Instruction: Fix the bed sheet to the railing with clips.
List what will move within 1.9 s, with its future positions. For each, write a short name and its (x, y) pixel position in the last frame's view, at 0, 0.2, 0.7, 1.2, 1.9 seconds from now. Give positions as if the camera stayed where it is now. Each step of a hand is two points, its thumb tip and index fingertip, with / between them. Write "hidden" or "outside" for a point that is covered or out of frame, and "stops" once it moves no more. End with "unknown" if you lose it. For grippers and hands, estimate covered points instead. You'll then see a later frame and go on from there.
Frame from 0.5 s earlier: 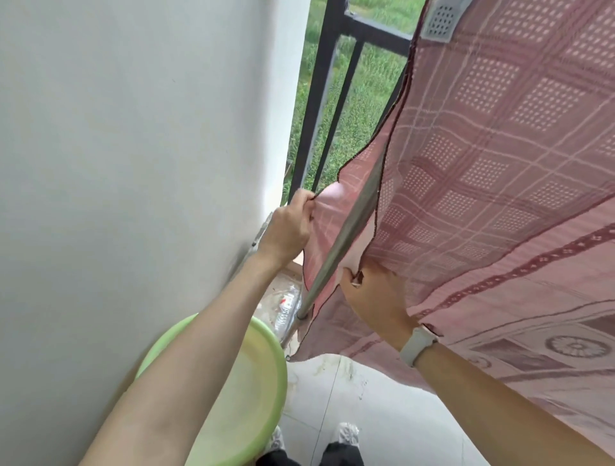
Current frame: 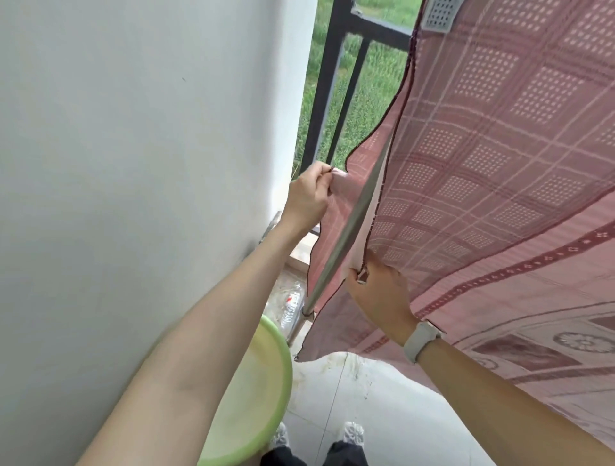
pink patterned bed sheet: (485, 221) (489, 222) (478, 232) (503, 230) (480, 238)
small white plastic clip: (362, 276) (364, 276) (352, 281) (383, 231) (336, 192)
left hand: (327, 173)/(333, 180) (316, 204)/(319, 213) (333, 248)/(333, 233) (354, 218)/(352, 213) (336, 217)/(336, 212)
right hand: (351, 266)/(358, 270) (350, 266)/(361, 279) (336, 269)/(333, 239) (355, 242)/(355, 227) (325, 187)/(325, 168)

